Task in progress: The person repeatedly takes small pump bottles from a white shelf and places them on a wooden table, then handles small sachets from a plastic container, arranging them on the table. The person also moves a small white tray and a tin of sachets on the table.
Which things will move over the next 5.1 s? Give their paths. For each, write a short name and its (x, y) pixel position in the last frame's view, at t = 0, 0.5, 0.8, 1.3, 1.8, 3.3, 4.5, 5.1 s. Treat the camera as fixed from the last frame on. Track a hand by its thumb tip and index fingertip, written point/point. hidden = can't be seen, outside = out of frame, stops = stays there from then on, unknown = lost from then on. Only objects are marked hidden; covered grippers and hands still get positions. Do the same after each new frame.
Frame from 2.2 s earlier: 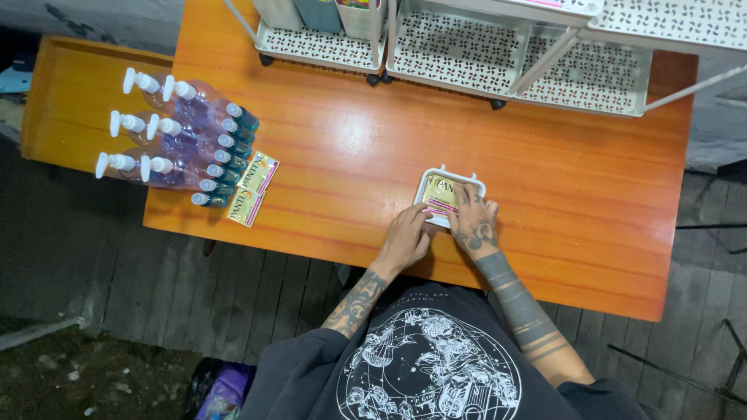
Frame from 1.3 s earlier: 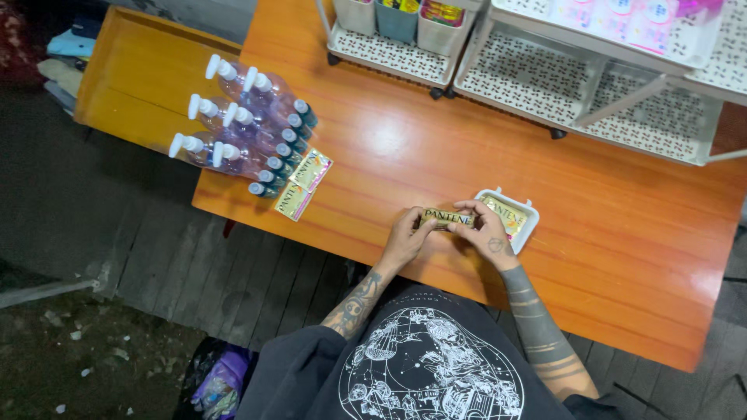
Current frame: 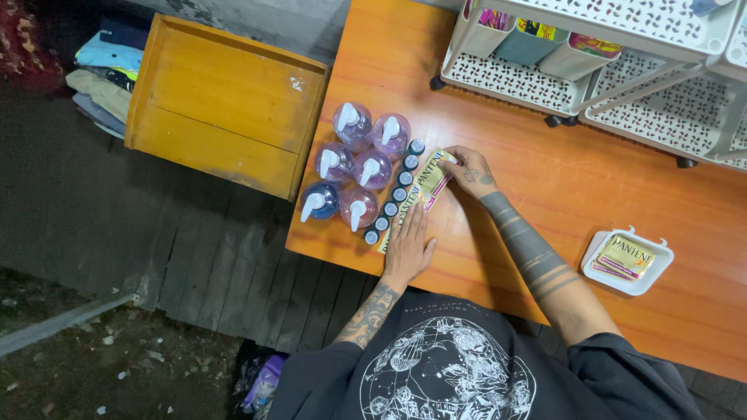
gold Pantene sachet: (624, 258) (624, 258) (624, 258) (627, 263) (608, 251) (395, 225) (390, 233) (390, 233)
left hand: (435, 240)/(423, 208) (434, 241)/(425, 212) (454, 253)/(451, 225) (590, 310)/(610, 289) (624, 307)/(636, 290) (387, 247)/(393, 242) (513, 270)/(510, 261) (633, 293)/(630, 277)
right hand: (440, 162)/(441, 154) (447, 175)/(460, 144) (486, 211)/(493, 190) (623, 273)/(625, 262) (620, 275)/(636, 253) (405, 211)/(404, 205) (559, 263)/(560, 258) (639, 273)/(653, 252)

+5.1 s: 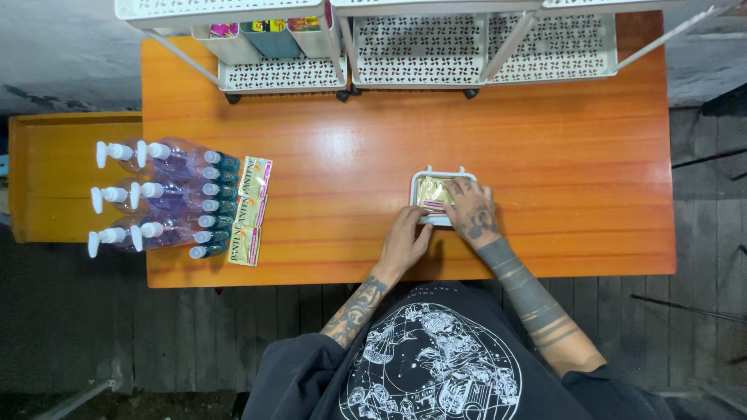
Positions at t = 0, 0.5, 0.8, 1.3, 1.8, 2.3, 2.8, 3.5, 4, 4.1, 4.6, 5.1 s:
gold Pantene sachet: (437, 195) (433, 200) (423, 215) (318, 217) (256, 212) (245, 207) stops
gold Pantene sachet: hidden (434, 191) (434, 191) (434, 191) (434, 191) (434, 191) (434, 191) (434, 191) (425, 188) (425, 194) (393, 222) (298, 213)
left hand: (429, 224)/(425, 211) (428, 224)/(425, 207) (405, 225)/(405, 212) (295, 235)/(299, 232) (233, 254)/(223, 241) (234, 254)/(223, 240) (268, 249)/(266, 238) (410, 235)/(415, 213) (419, 230)/(419, 211) (417, 231)/(418, 212) (380, 227)/(378, 213) (279, 230)/(274, 218)
right hand: (444, 205)/(445, 183) (436, 212)/(439, 187) (423, 226)/(419, 218) (317, 212)/(317, 203) (256, 198)/(254, 192) (234, 196)/(231, 184) (300, 219)/(294, 209) (443, 198)/(434, 187) (424, 203)/(428, 176) (423, 211)/(426, 188) (395, 230)/(388, 219) (313, 201)/(313, 193)

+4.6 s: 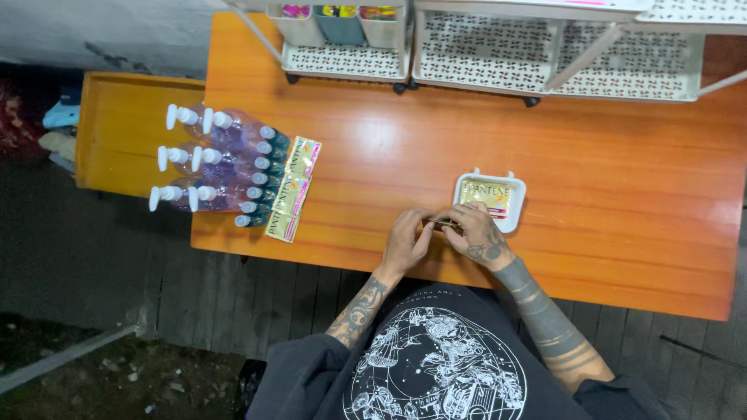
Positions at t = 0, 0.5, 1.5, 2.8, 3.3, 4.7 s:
gold Pantene sachet: (445, 222) (352, 201) (301, 159) (310, 142) stops
gold Pantene sachet: (486, 198) (486, 198) (486, 198) (496, 190) (486, 199) (296, 211)
left hand: (430, 225)/(430, 211) (328, 214)/(324, 202) (302, 216)/(295, 198) (478, 235)/(482, 220) (467, 231)/(460, 204) (294, 236)/(285, 229)
right hand: (445, 230)/(440, 218) (363, 190)/(363, 182) (299, 147)/(302, 136) (499, 200)/(503, 176) (489, 206)/(493, 200) (299, 201)/(299, 195)

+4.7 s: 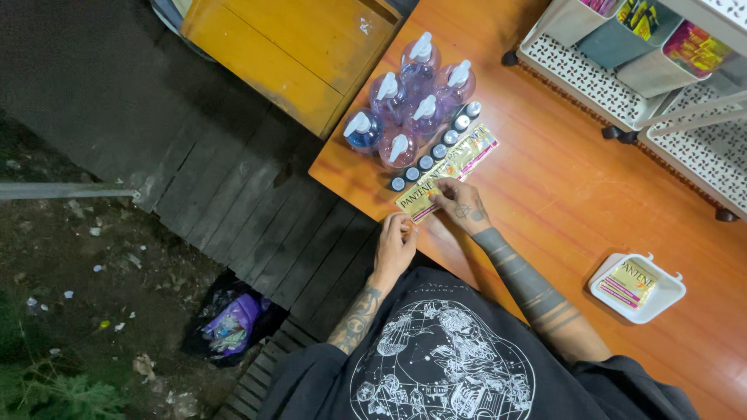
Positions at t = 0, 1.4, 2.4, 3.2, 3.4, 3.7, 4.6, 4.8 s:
gold Pantene sachet: (629, 283) (631, 276) (530, 251) (443, 169) (442, 166) (446, 171) stops
left hand: (415, 229)/(408, 216) (618, 322)/(628, 305) (529, 264)/(528, 257) (430, 224)/(425, 201) (430, 223)/(426, 201) (434, 222)/(430, 200) (624, 314)/(639, 295) (631, 318)/(643, 302)
right hand: (434, 196)/(434, 188) (643, 284)/(645, 264) (556, 256)/(551, 245) (457, 159)/(457, 152) (460, 159)/(463, 144) (470, 162)/(472, 142) (657, 292)/(665, 277) (643, 293)/(648, 277)

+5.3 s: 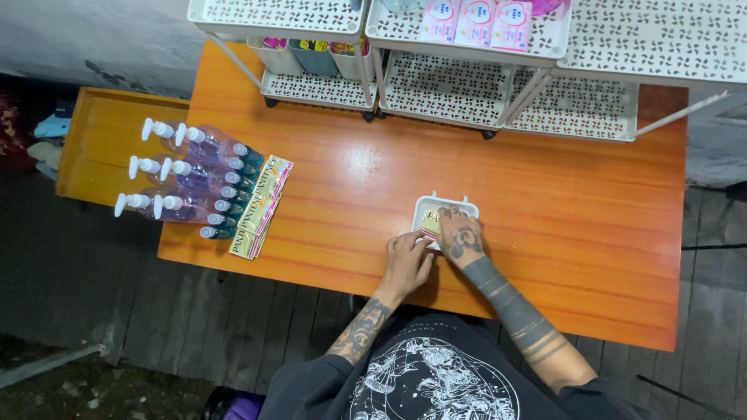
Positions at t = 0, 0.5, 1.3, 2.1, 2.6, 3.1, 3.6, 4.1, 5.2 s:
gold Pantene sachet: (435, 224) (421, 231) (310, 186) (278, 179) (273, 171) stops
gold Pantene sachet: hidden hidden (428, 225) (428, 225) (428, 225) (428, 225) (433, 221) (421, 234) (256, 227)
left hand: (430, 257)/(429, 241) (410, 235)/(407, 225) (274, 232)/(265, 214) (264, 232)/(259, 217) (277, 231)/(272, 215) (380, 249)/(384, 232) (415, 253)/(420, 235) (406, 252)/(398, 222) (247, 255)/(243, 248)
right hand: (439, 233)/(442, 213) (424, 240)/(419, 230) (317, 175)/(319, 170) (280, 172)/(285, 162) (292, 183)/(296, 175) (417, 225)/(417, 218) (439, 231)/(439, 208) (426, 241)/(418, 230) (248, 211)/(250, 208)

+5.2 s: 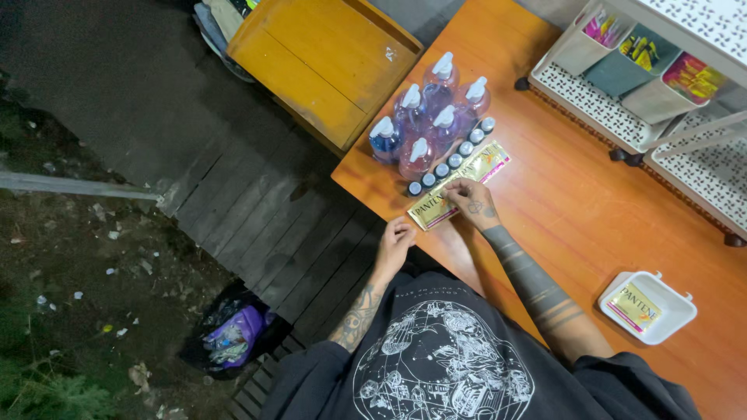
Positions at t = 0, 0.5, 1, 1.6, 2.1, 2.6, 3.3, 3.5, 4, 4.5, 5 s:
gold Pantene sachet: (635, 308) (635, 308) (635, 308) (635, 308) (630, 315) (633, 313) (553, 272) (508, 237) (458, 187) (471, 186) (479, 205)
left hand: (413, 231)/(404, 218) (412, 225)/(408, 215) (416, 229)/(407, 215) (489, 270)/(474, 242) (631, 352)/(637, 330) (630, 342)/(635, 320) (542, 266)/(538, 261) (492, 238)/(489, 234) (442, 227)/(442, 210) (456, 231)/(456, 208) (541, 277)/(552, 259)
right hand: (445, 193)/(445, 190) (443, 191)/(446, 189) (470, 194)/(475, 189) (575, 274)/(574, 266) (650, 322)/(659, 309) (648, 323)/(655, 308) (558, 278)/(557, 266) (523, 230)/(523, 217) (470, 172)/(472, 170) (491, 192)/(496, 185) (596, 285)/(594, 277)

